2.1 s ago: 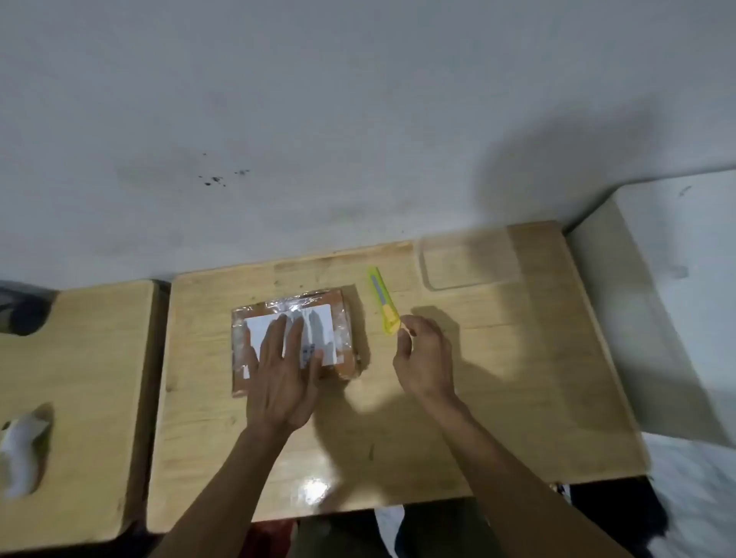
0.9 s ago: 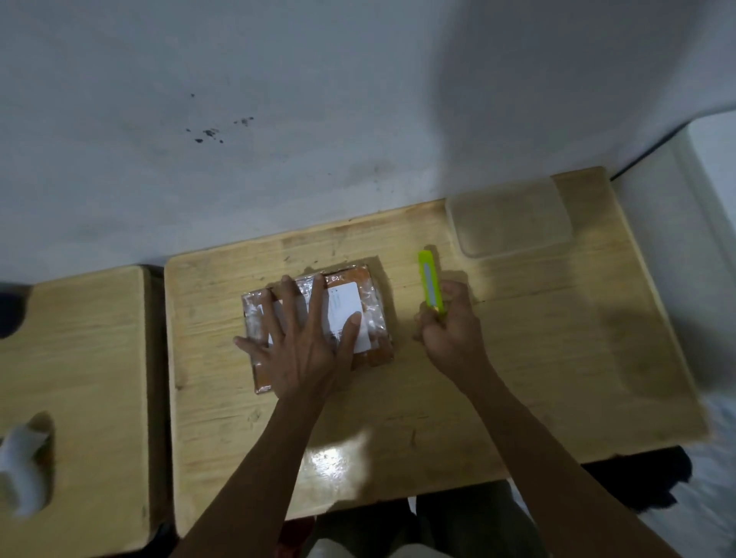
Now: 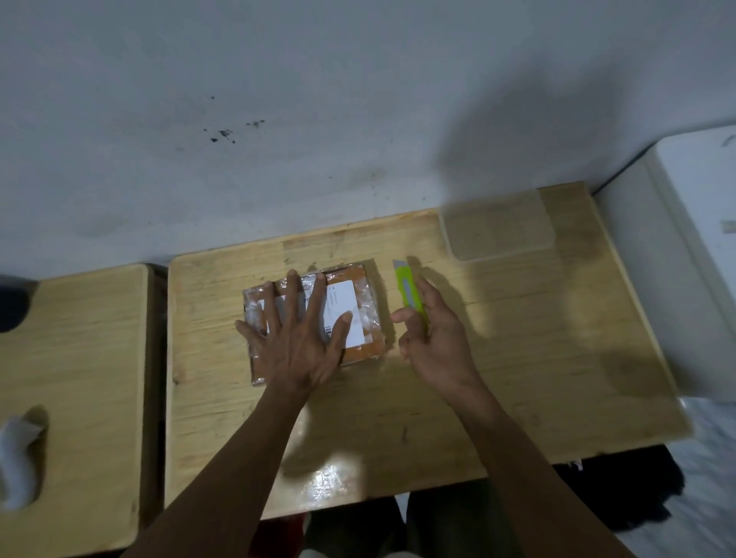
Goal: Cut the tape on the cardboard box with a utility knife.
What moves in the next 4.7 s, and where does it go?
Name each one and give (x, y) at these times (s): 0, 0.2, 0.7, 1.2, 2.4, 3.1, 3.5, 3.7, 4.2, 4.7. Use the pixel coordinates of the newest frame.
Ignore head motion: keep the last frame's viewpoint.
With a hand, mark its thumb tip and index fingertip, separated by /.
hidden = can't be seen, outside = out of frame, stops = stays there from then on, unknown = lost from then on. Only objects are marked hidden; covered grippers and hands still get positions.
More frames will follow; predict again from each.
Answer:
yellow-green utility knife: (412, 300) (416, 303) (394, 299) (376, 291) (382, 341) (391, 364) (398, 362) (403, 361) (430, 340) (349, 263)
left hand: (344, 314)/(317, 276) (346, 315)/(318, 276) (344, 314)/(316, 276) (344, 315)/(316, 277) (343, 313)/(313, 275) (344, 313)/(313, 274) (345, 313)/(314, 274) (346, 314)/(314, 274) (342, 313)/(299, 280) (323, 299)/(276, 286)
right hand: (408, 312)/(413, 272) (415, 310)/(420, 275) (397, 310)/(397, 269) (374, 309)/(375, 260) (386, 361)/(373, 322) (400, 395)/(389, 334) (407, 394)/(389, 335) (408, 401)/(391, 336) (428, 350)/(405, 302) (344, 269)/(344, 257)

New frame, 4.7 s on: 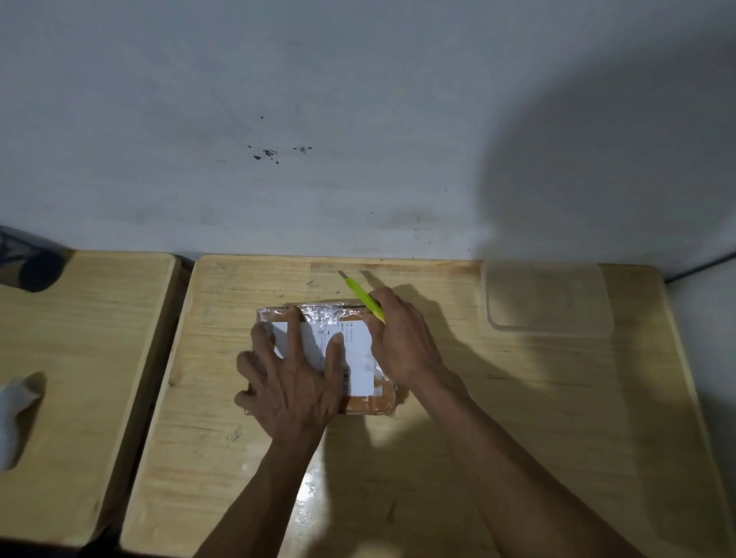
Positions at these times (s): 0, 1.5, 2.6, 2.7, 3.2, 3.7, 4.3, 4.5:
yellow-green utility knife: (374, 307) (372, 336) (371, 353) (371, 352) (375, 375) (390, 431) (408, 468) (402, 414)
cardboard box with white label: (323, 359) (330, 374) stops
left hand: (338, 339)/(293, 312) (345, 351)/(322, 306) (345, 353)/(324, 306) (345, 353)/(324, 307) (346, 353)/(324, 307) (344, 354)/(324, 307) (345, 357)/(326, 311) (336, 381)/(309, 332)
right hand: (368, 312)/(370, 298) (367, 358)/(374, 302) (371, 385)/(377, 329) (372, 383)/(377, 332) (379, 414)/(382, 366) (400, 471)/(399, 412) (399, 467)/(403, 408) (391, 414)/(405, 369)

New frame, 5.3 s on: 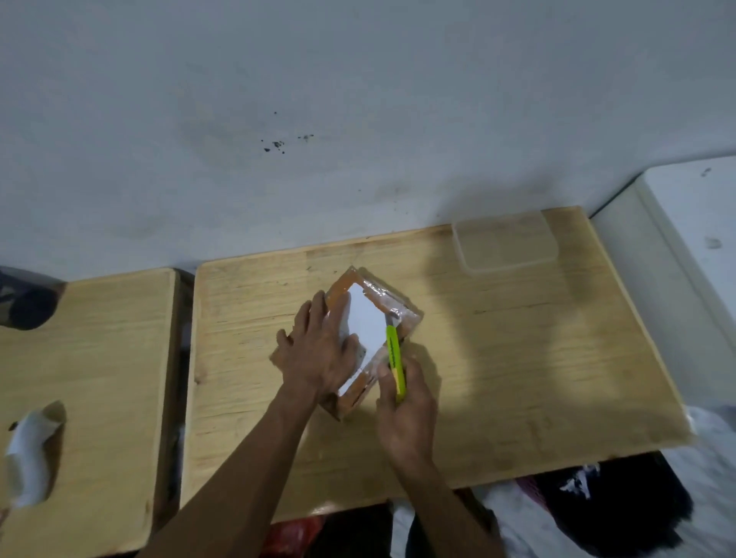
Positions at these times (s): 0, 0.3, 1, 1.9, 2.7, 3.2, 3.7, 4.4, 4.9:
yellow-green utility knife: (396, 360) (409, 333) (408, 323) (399, 324) (402, 328) (398, 332) (409, 366) (424, 385) (464, 331)
cardboard box with white label: (348, 343) (339, 340) (332, 344) stops
right hand: (387, 365)/(388, 359) (401, 337)/(410, 320) (405, 333)/(406, 316) (402, 334)/(400, 315) (400, 339)/(401, 309) (398, 351)/(397, 325) (417, 383)/(412, 365) (427, 406)/(422, 401) (467, 336)/(455, 314)

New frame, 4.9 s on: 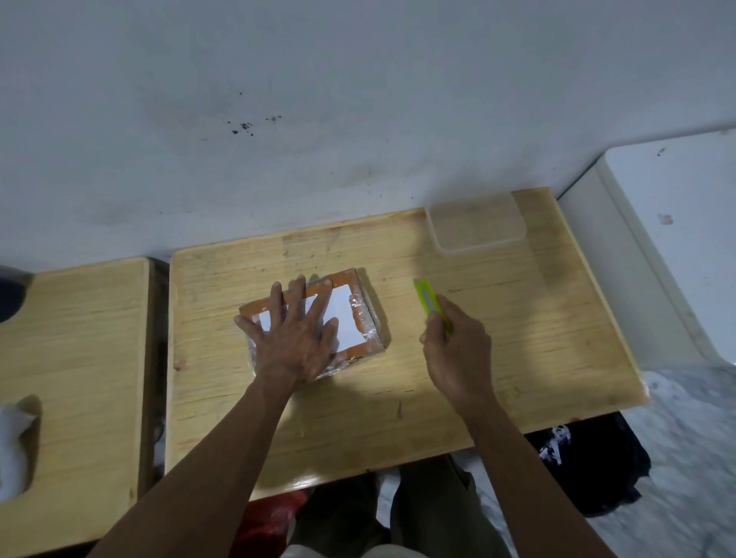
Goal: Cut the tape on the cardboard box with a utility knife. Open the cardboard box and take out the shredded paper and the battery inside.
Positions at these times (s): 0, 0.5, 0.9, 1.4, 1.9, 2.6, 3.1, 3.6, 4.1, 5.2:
yellow-green utility knife: (434, 308) (390, 263) (390, 260) (394, 271) stops
cardboard box with white label: (312, 327) (312, 327) (312, 327) (309, 329) (311, 329) (310, 332) (309, 331) (299, 334) (300, 314) (316, 332)
left hand: (334, 318)/(325, 282) (331, 319)/(322, 283) (330, 319)/(322, 282) (300, 359)/(265, 327) (278, 369)/(264, 369) (266, 373)/(252, 366) (250, 362)/(247, 358) (229, 337)/(213, 321) (250, 260)/(193, 238) (274, 298)/(269, 279)
right hand: (436, 312)/(425, 292) (392, 272)/(389, 250) (394, 272)/(393, 252) (371, 339)/(366, 327) (362, 349)/(354, 357) (370, 343)/(364, 353) (371, 337)/(372, 329) (359, 308)/(362, 300) (333, 245)/(351, 210) (335, 291)/(348, 260)

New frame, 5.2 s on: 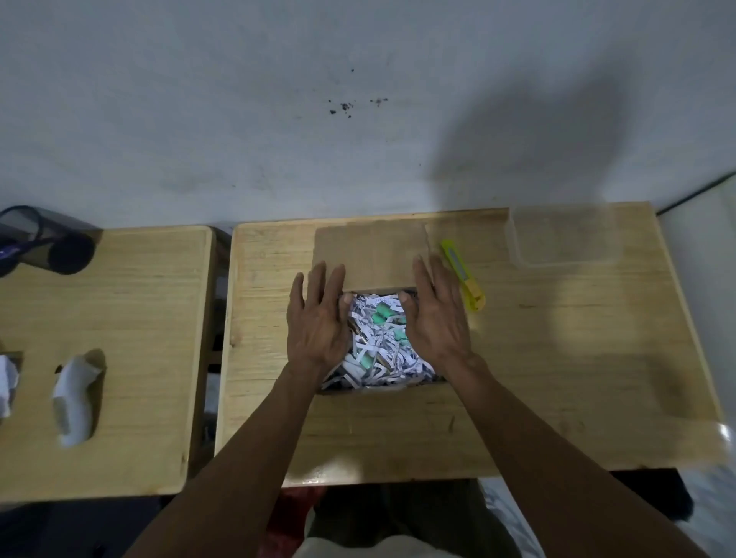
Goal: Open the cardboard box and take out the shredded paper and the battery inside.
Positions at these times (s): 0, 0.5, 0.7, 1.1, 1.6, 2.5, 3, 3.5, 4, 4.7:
bunch of shredded white paper: (378, 342) (375, 333) (375, 333) (378, 337) (379, 337) (470, 340) (626, 357) (585, 348) (574, 351) (578, 353)
green battery pack: (388, 318) (388, 318) (388, 318) (380, 311) (386, 309) (537, 338) outside (680, 330) (673, 335) (686, 345)
green battery pack with red strip: (367, 362) hidden hidden hidden (382, 366) (495, 424) (727, 442) (669, 390) (640, 386) hidden
left hand: (343, 292)/(336, 269) (368, 336)/(338, 310) (366, 326)/(331, 302) (367, 321)/(342, 300) (364, 307)/(358, 307) (466, 299)/(453, 275) (633, 315)/(607, 294) (582, 312)/(556, 305) (549, 319)/(525, 309) (566, 354)/(541, 328)
right hand: (405, 292)/(421, 260) (385, 333)/(402, 295) (381, 330)/(402, 293) (381, 326)/(392, 290) (385, 323)/(396, 292) (492, 324)/(527, 293) (649, 336)/(689, 305) (598, 329)/(613, 301) (598, 337)/(617, 308) (616, 349)/(611, 328)

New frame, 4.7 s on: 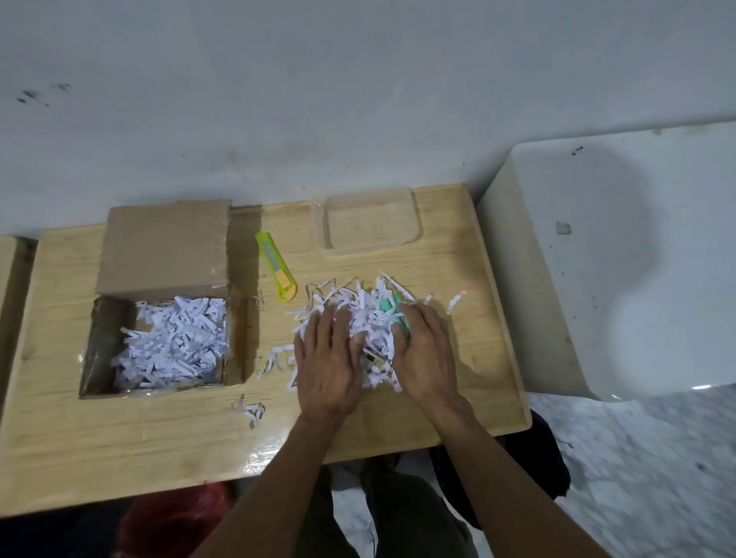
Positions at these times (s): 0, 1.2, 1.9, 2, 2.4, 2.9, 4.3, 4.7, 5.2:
green battery pack: (394, 311) (387, 321) (429, 331) (438, 323) (460, 253) (457, 275) (444, 278) stops
green battery pack with red strip: hidden hidden hidden hidden hidden hidden (333, 344) (345, 313) (376, 313)
left hand: (353, 335)/(344, 312) (358, 336)/(353, 305) (360, 336)/(355, 308) (360, 335)/(354, 307) (359, 339)/(350, 308) (356, 339)/(350, 307) (289, 354)/(285, 325) stops
right hand: (398, 326)/(400, 306) (391, 340)/(395, 311) (431, 316)/(425, 327) (443, 310)/(437, 317) (455, 258)/(468, 249) (448, 286)/(459, 276) (325, 364)/(334, 337) (333, 325)/(340, 301) (364, 340)/(380, 301)

